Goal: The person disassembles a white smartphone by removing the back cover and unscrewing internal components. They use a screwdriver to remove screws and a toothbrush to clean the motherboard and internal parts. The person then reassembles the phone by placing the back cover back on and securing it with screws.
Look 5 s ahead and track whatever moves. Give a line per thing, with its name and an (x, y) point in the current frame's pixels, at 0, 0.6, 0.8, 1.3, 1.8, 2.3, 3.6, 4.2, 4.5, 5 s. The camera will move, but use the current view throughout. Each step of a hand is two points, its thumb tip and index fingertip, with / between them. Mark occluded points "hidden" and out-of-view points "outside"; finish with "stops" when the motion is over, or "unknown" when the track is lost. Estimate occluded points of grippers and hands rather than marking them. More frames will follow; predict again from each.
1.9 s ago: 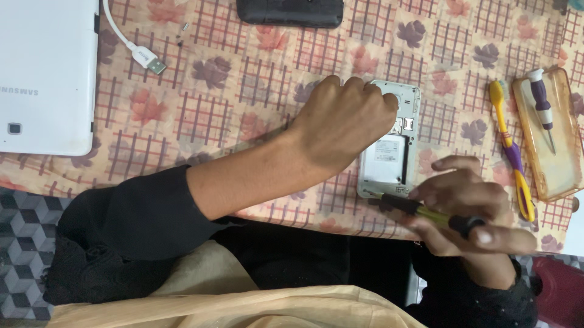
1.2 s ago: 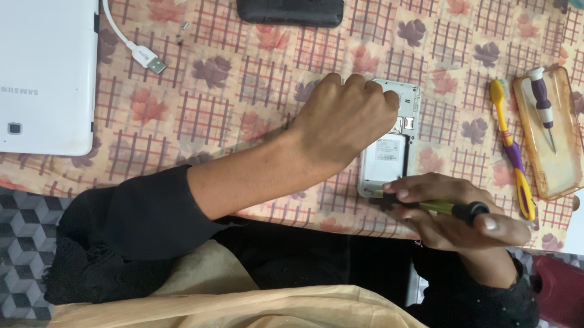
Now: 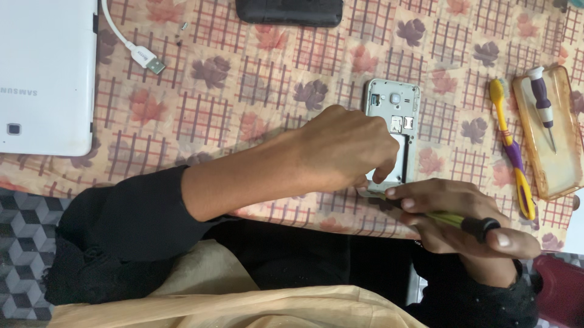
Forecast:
green and black screwdriver: (434, 214) (449, 215) (455, 217) (449, 210) (436, 210) (430, 203) (424, 197) (425, 195) (428, 200) (429, 204)
left hand: (359, 180)/(369, 173) (366, 177)/(359, 180) (341, 132)/(343, 150) (315, 114)/(320, 127) (374, 180)/(352, 159) (366, 179)/(354, 159) (370, 182)/(379, 178) (375, 181)/(374, 176) (375, 185)/(372, 176) (374, 178)/(369, 170)
right hand: (491, 233)/(422, 212) (532, 240)/(438, 207) (469, 239)/(441, 201) (501, 227)/(435, 202) (409, 217)/(456, 203) (418, 210)/(470, 201) (423, 212)/(478, 193) (426, 211)/(480, 198) (424, 213)/(479, 197) (429, 216)/(471, 202)

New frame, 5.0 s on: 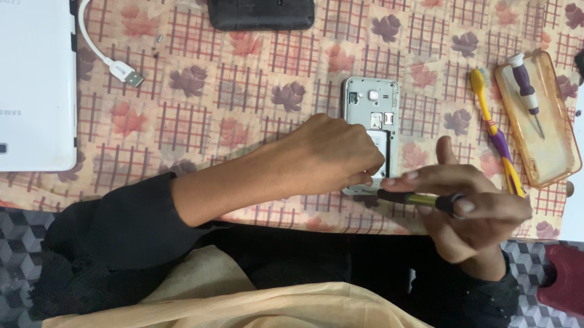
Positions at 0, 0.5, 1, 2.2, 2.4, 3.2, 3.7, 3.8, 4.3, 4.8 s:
green and black screwdriver: (412, 199) (408, 204) (418, 211) (409, 198) (416, 200) (409, 206) (416, 200) (424, 202) (492, 222) (502, 217)
right hand: (415, 211)/(452, 195) (403, 212)/(455, 198) (407, 220)/(461, 211) (390, 207)/(452, 192) (395, 205)/(453, 187) (407, 221)/(457, 208) (413, 217)/(457, 198) (420, 224)/(467, 203) (493, 227)/(518, 214) (525, 226)/(547, 216)

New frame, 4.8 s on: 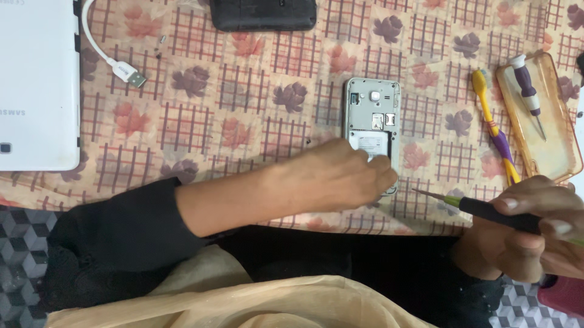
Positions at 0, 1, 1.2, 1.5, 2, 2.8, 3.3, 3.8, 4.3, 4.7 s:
green and black screwdriver: (507, 218) (458, 213) (444, 212) (447, 212) (429, 212) (439, 208) (432, 214) (432, 211) (439, 210) (435, 208)
left hand: (360, 169)/(363, 167) (364, 189)/(373, 172) (356, 175)/(367, 173) (352, 171)/(367, 172) (352, 179)/(365, 175) (342, 173)/(367, 169) (347, 181)/(369, 172) (347, 190)/(368, 173) (349, 191)/(369, 172) (348, 177)/(368, 169)
right hand: (532, 227)/(554, 217) (450, 229)/(495, 213) (436, 220)/(504, 217) (443, 227)/(488, 216) (413, 217)/(478, 222) (423, 222)/(496, 214) (421, 217)/(492, 220) (416, 218)/(492, 220) (436, 216)/(506, 213) (422, 219)/(497, 217)

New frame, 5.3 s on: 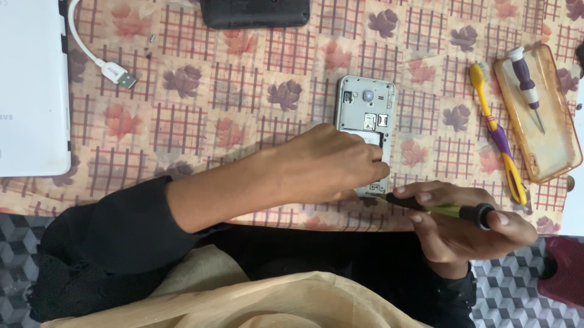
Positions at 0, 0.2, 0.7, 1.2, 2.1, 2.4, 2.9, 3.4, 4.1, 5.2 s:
green and black screwdriver: (433, 209) (442, 213) (463, 206) (445, 201) (450, 199) (454, 200) (449, 199) (449, 199) (446, 190) (450, 193)
left hand: (345, 171)/(361, 167) (352, 182)/(354, 177) (287, 118)/(284, 130) (284, 109)/(283, 122) (314, 101)/(317, 111) (313, 100)/(317, 111) (312, 100)/(317, 110) (309, 99)/(314, 111) (311, 102)/(315, 113) (344, 86)/(333, 99)
right hand: (421, 212)/(498, 208) (431, 211)/(521, 217) (449, 200)/(538, 219) (430, 198)/(503, 208) (449, 204)/(513, 203) (456, 201)/(516, 211) (447, 198)/(520, 207) (452, 201)/(517, 205) (439, 196)/(513, 203) (433, 195)/(514, 196)

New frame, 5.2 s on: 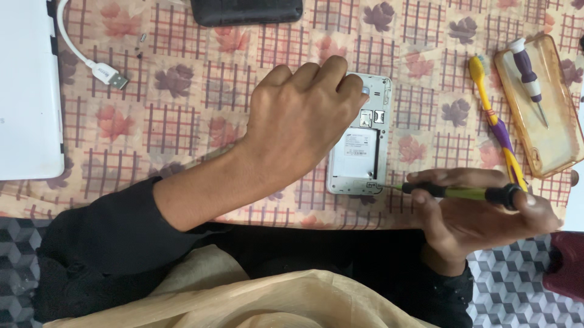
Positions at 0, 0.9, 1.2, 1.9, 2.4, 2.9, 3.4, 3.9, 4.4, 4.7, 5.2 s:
green and black screwdriver: (449, 192) (460, 196) (454, 196) (466, 200) (500, 214) (510, 208) (454, 167) (437, 130) (416, 128) stops
left hand: (339, 84)/(328, 98) (365, 147)/(354, 132) (353, 147)/(356, 139) (363, 167)/(366, 163) (368, 168)/(357, 176) (314, 119)/(320, 117) (304, 129)/(310, 124) (328, 182)/(345, 154) (331, 175)/(335, 158) (350, 163)/(347, 154) (346, 165)/(354, 156)
right hand: (432, 193)/(514, 195) (457, 199)/(547, 208) (449, 196)/(526, 205) (467, 208)/(560, 222) (511, 224)/outside (514, 219)/outside (453, 176)/(527, 205) (421, 150)/(435, 180) (362, 205)/(376, 171) (378, 187)/(381, 168) (377, 188)/(379, 166)

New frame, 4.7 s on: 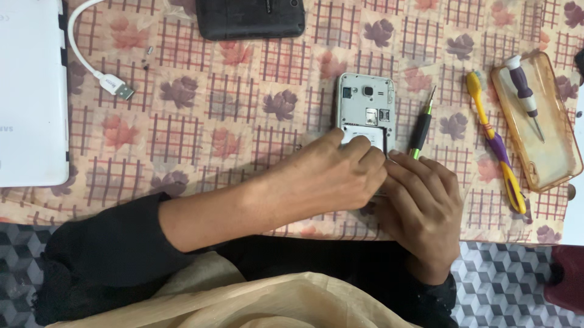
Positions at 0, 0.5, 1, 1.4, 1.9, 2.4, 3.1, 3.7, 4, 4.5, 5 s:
white phone midframe: (364, 133) (366, 136) (292, 42) stops
blue phone motherboard: hidden hidden (367, 114) (368, 114) (373, 115) (376, 106) (429, 143) (414, 206) (408, 179) (418, 162) (418, 162)
yellow and purple toothbrush: (495, 144) (495, 144) (495, 144) (495, 144) (495, 144) (495, 144) (495, 144) (495, 144) (495, 144) (495, 141) (413, 147)
left hand: (351, 169)/(348, 160) (347, 171)/(355, 163) (302, 91)/(316, 75) (306, 110)/(320, 97) (336, 106)/(350, 93) (347, 103)/(356, 90) (378, 132)/(379, 128) (391, 198)/(388, 185) (353, 151)/(342, 147) (349, 153)/(369, 151) (335, 152)/(348, 80)
right hand: (379, 194)/(381, 175) (377, 194)/(379, 173) (394, 174)/(398, 160) (363, 191)/(361, 170) (368, 192)/(360, 177) (369, 206)/(359, 187) (438, 189)/(445, 173) (421, 204)/(422, 194) (417, 213)/(417, 174) (501, 155)/(514, 140) (451, 162)/(429, 141)

